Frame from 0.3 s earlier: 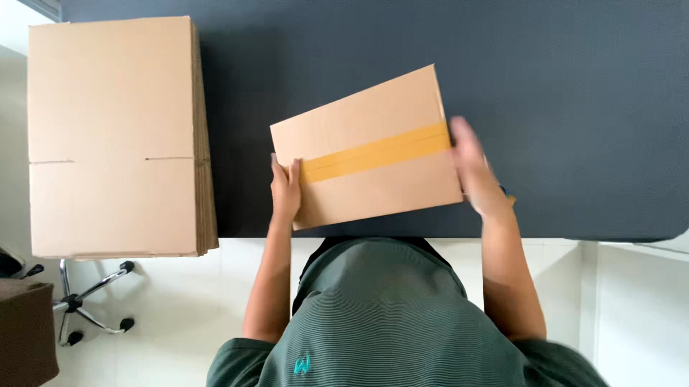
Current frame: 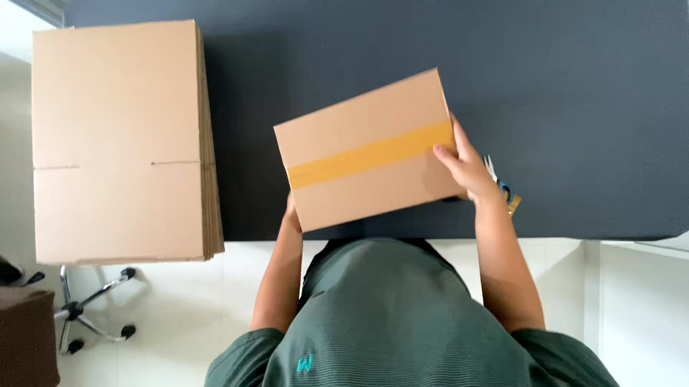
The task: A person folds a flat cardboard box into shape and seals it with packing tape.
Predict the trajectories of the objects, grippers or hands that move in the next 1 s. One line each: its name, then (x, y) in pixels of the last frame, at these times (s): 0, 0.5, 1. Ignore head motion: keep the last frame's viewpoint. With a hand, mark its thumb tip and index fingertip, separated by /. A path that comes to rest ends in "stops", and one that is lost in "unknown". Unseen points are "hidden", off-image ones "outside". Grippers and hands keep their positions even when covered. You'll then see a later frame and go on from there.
taped cardboard box: (368, 154) (368, 126) (418, 78)
left hand: (286, 162)/(313, 174) (294, 171)/(296, 154) (344, 128)/(368, 117)
right hand: (426, 146)/(442, 112) (457, 129)/(443, 122) (514, 83)/(500, 76)

